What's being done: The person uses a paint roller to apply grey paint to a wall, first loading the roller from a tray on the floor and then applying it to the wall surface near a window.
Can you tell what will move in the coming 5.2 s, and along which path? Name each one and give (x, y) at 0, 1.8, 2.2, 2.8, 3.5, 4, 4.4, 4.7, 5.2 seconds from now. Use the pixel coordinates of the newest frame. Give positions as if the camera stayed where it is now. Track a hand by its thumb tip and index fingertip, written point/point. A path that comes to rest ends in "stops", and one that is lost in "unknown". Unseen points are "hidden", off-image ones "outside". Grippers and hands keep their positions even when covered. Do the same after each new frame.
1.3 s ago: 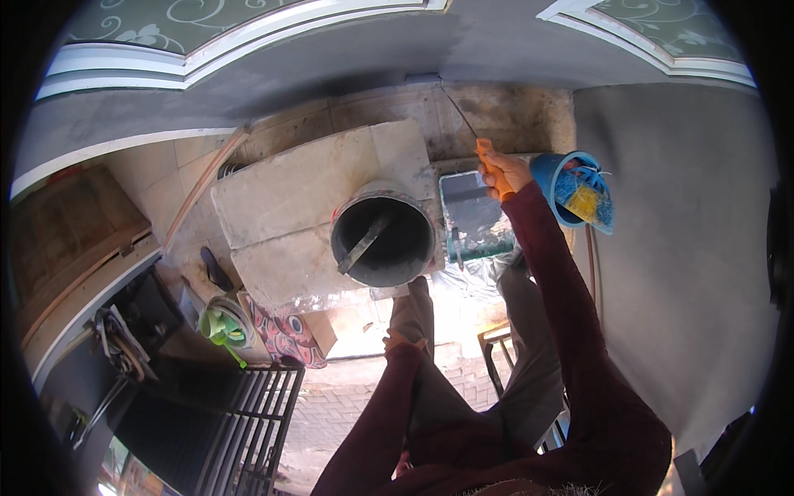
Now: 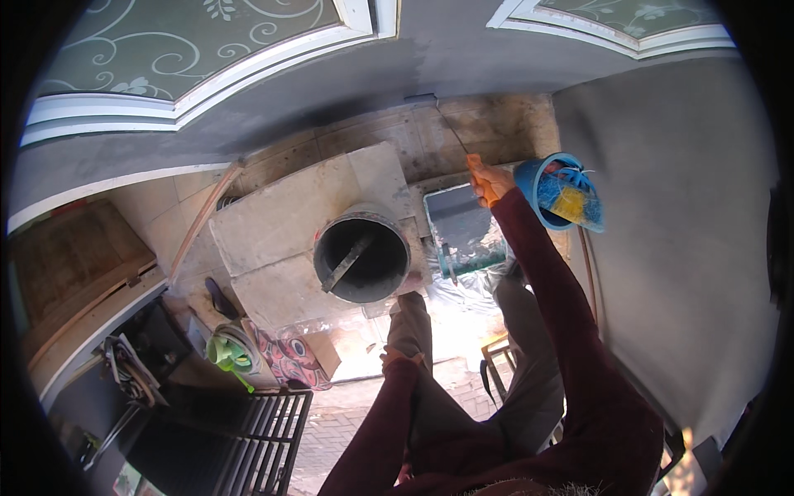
long paint roller with orange handle: (462, 145) (561, 150) (617, 178) (563, 157) (459, 147) (486, 195) (492, 343) (493, 356) (514, 389)
right hand: (478, 168)/(474, 171) (658, 242)/(622, 229) (717, 326)/(677, 294) (671, 268)/(629, 252) (473, 164)/(469, 166) (506, 240)/(499, 248) (495, 410)/(494, 409) (504, 401)/(498, 401) (513, 419)/(506, 416)

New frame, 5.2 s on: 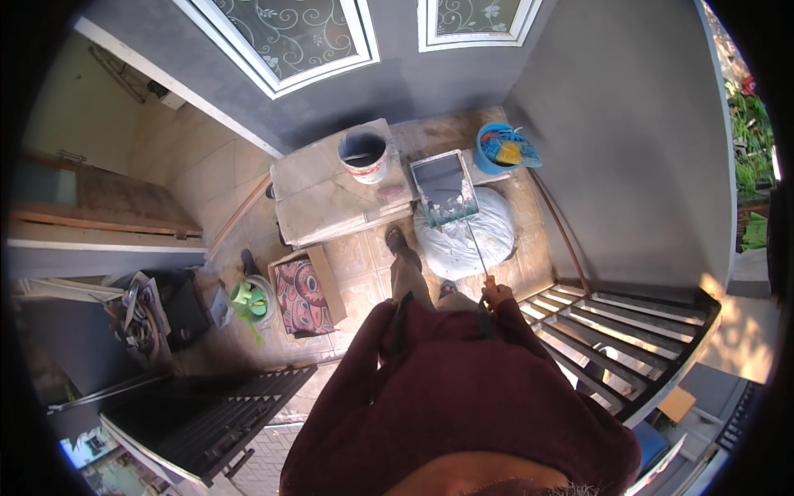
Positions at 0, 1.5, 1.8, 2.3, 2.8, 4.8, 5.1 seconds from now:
long paint roller with orange handle: (476, 246) (467, 234) (469, 218) (464, 216) (469, 222) stops
left hand: (401, 304)/(398, 304) (394, 312)/(388, 300) (427, 281)/(429, 276) (430, 251)/(429, 250) (434, 243)/(432, 240) (428, 245)/(426, 242) (427, 245)/(426, 241)
right hand: (486, 280)/(484, 293) (477, 259)/(479, 272) (480, 242)/(481, 254) (479, 248)/(479, 253) (484, 260)/(484, 262) stops

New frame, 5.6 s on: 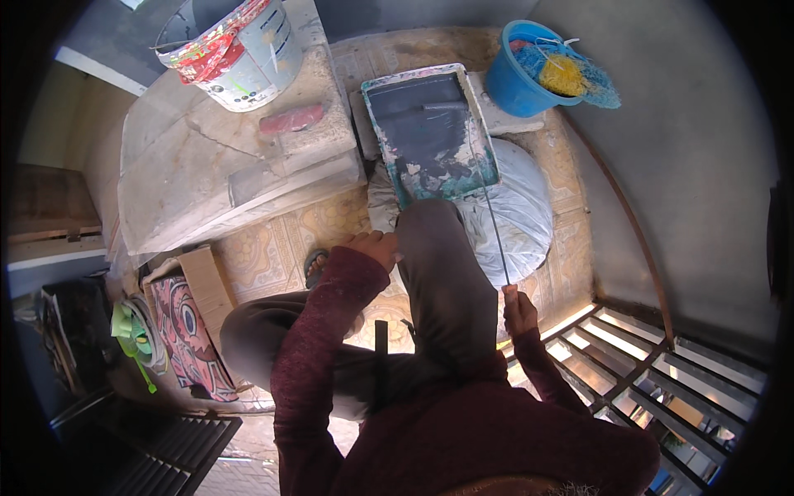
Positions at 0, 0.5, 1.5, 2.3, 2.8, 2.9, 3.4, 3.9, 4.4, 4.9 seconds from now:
long paint roller with orange handle: (491, 217) (489, 209) (488, 168) outside outside outside outside outside (430, 17) (429, 40)
left hand: (396, 256)/(390, 248) (396, 255)/(390, 248) (415, 257)/(414, 249) (502, 209)/(491, 199) (503, 211)/(493, 199) (498, 210)/(488, 200) (484, 207)/(476, 196) (479, 207)/(470, 197) (469, 207)/(460, 199) (470, 208)/(460, 201)
right hand: (513, 291)/(504, 298) (512, 276)/(504, 286) (511, 266)/(509, 263) (461, 89)/(458, 87) (445, 59)/(443, 57) (442, 59)/(440, 57) (456, 60)/(453, 59) (452, 67)/(452, 72) (444, 88)/(447, 92) (443, 105)/(445, 108)

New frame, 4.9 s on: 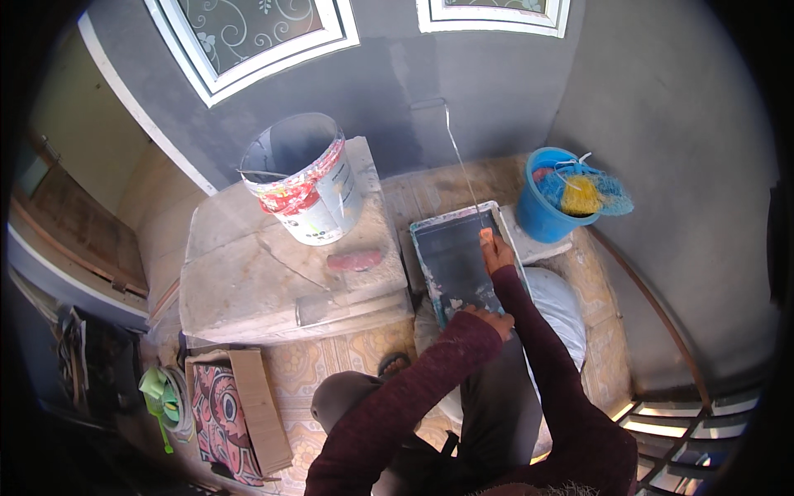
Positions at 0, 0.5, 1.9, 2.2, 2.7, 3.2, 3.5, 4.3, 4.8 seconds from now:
long paint roller with orange handle: (468, 181) (452, 130) (448, 156) (441, 128) (447, 136) (452, 141) (459, 149) (438, 136) (444, 172)
right hand: (483, 242)/(484, 244) (469, 205)/(470, 206) (466, 224)/(468, 225) (459, 204)/(461, 207) (465, 211)/(466, 216) (471, 215)/(470, 219) (474, 219)/(476, 220) (456, 209)/(456, 206) (460, 236)/(463, 236)

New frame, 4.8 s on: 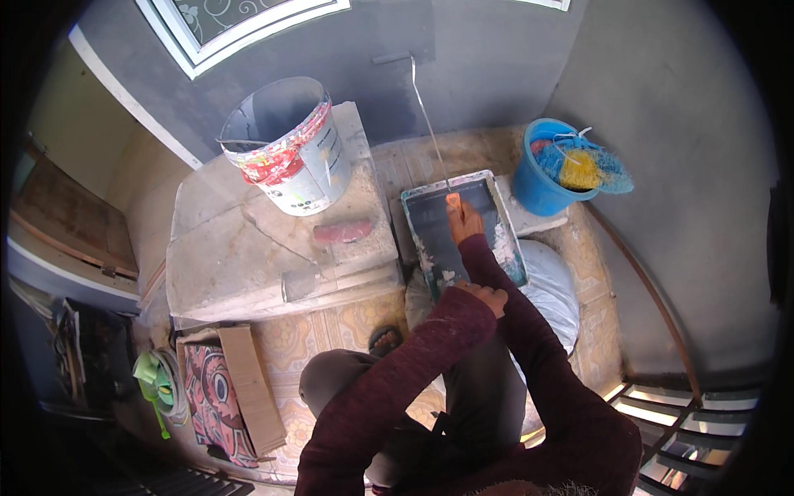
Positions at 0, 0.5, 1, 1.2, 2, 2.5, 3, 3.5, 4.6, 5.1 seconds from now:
long paint roller with orange handle: (434, 141) (446, 175) (447, 149) (442, 141) (437, 104) (440, 43) outside (427, 119) outside outside
left hand: (499, 312)/(491, 304) (510, 332)/(506, 323) (427, 329)/(428, 320) (351, 414)/(333, 366) (349, 424)/(337, 404) (352, 429)/(339, 410) stops
right hand: (451, 208)/(454, 207) (465, 234)/(461, 233) (464, 182)/(466, 192) (456, 168)/(458, 178) (456, 131)/(458, 141) (472, 62)/(474, 75) outside/(504, 9) (441, 141)/(443, 152) outside outside

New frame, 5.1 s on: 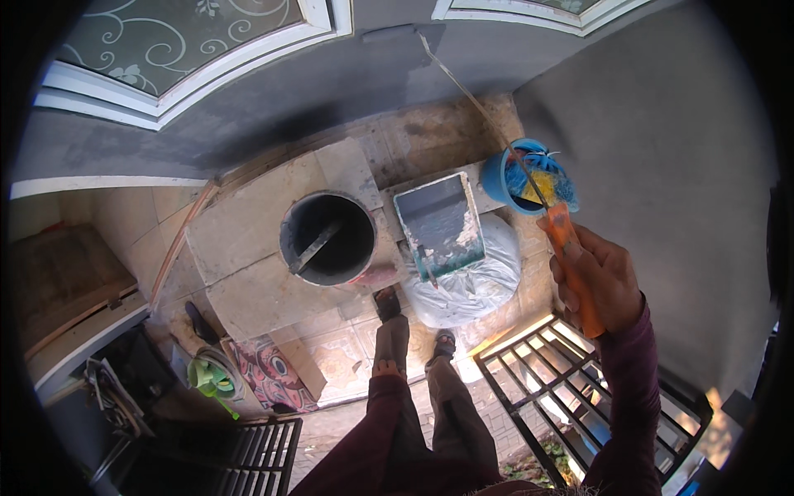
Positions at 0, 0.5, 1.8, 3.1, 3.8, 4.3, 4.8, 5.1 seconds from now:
long paint roller with orange handle: (506, 144) (435, 169) (470, 258) (529, 131) (541, 113) (528, 131) (527, 110) (534, 121)
right hand: (574, 247)/(551, 240) (465, 208)/(459, 215) (479, 365)/(478, 350) (594, 214)/(574, 219) (613, 196)/(585, 191) (592, 206)/(569, 205) (592, 181)/(570, 179) (600, 202)/(578, 199)

